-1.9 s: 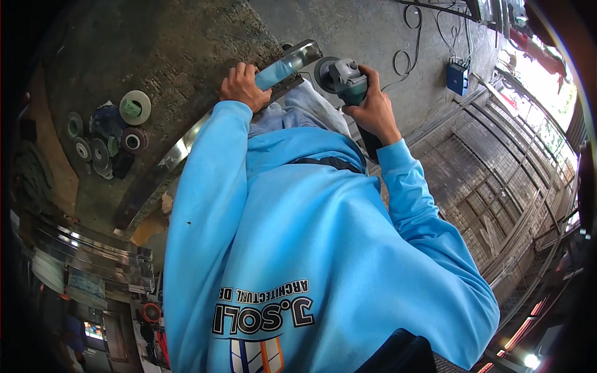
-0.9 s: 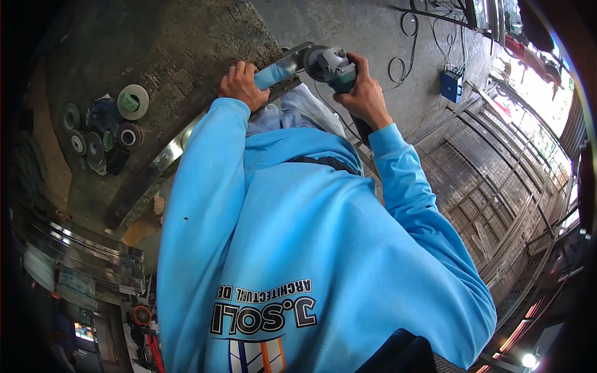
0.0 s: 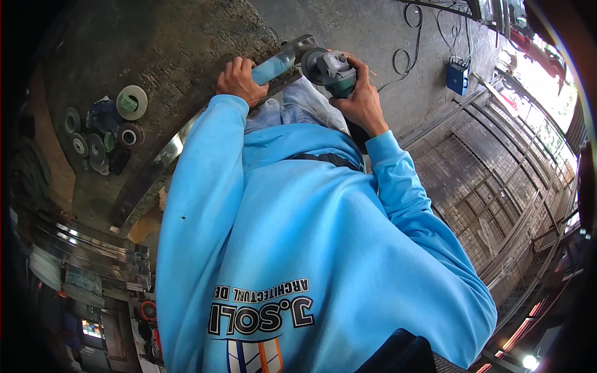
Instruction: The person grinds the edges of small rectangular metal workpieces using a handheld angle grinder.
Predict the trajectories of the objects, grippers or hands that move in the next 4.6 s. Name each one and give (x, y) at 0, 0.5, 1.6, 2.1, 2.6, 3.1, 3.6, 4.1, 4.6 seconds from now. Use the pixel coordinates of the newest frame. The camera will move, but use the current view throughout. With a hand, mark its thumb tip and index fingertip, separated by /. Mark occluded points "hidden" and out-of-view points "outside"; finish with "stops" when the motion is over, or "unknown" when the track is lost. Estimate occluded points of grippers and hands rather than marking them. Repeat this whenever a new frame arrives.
green and silver angle grinder: (340, 80) (344, 86) (343, 83) (341, 82) (339, 84) (340, 82) (348, 91) (342, 72) (348, 87)
right hand: (336, 99)/(351, 60) (338, 108)/(353, 65) (334, 102)/(352, 61) (333, 102)/(351, 61) (330, 103)/(347, 61) (331, 102)/(349, 60) (339, 110)/(357, 71) (336, 90)/(353, 50) (341, 105)/(359, 66)

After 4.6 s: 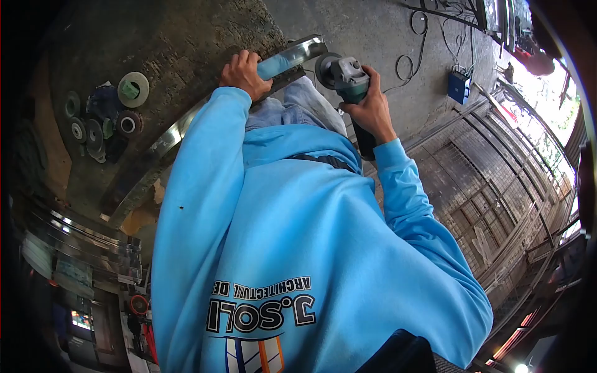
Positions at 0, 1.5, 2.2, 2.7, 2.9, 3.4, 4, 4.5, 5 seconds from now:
green and silver angle grinder: (353, 87) (350, 79) (350, 78) (353, 81) (351, 68) (355, 68) (362, 81) (363, 75) (362, 73)
right hand: (345, 104)/(365, 67) (338, 99)/(360, 60) (341, 97)/(360, 58) (341, 98)/(362, 61) (339, 88)/(361, 49) (344, 88)/(363, 51) (353, 101)/(366, 64) (355, 97)/(362, 60) (354, 94)/(362, 58)

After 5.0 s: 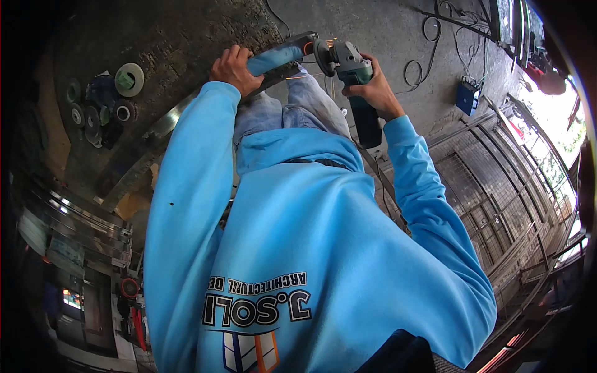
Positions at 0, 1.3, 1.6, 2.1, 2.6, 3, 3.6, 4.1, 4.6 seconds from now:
green and silver angle grinder: (355, 73) (353, 76) (356, 83) (351, 71) (359, 86) (349, 67) (353, 81) (355, 85) (352, 75)
right hand: (345, 95)/(357, 58) (341, 95)/(358, 59) (344, 103)/(360, 65) (338, 90)/(357, 54) (348, 107)/(364, 70) (337, 87)/(358, 51) (342, 100)/(362, 62) (342, 104)/(361, 67) (341, 94)/(358, 59)

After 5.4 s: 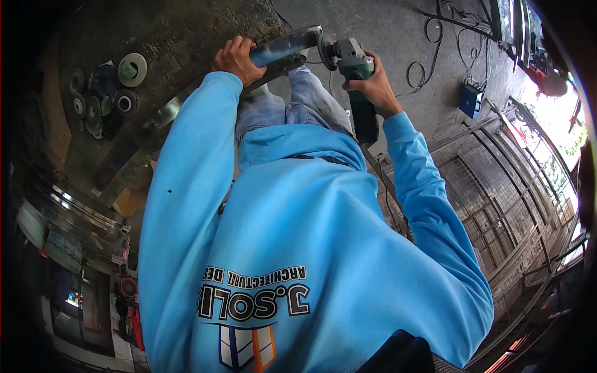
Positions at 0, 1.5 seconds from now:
green and silver angle grinder: (356, 68) (352, 79)

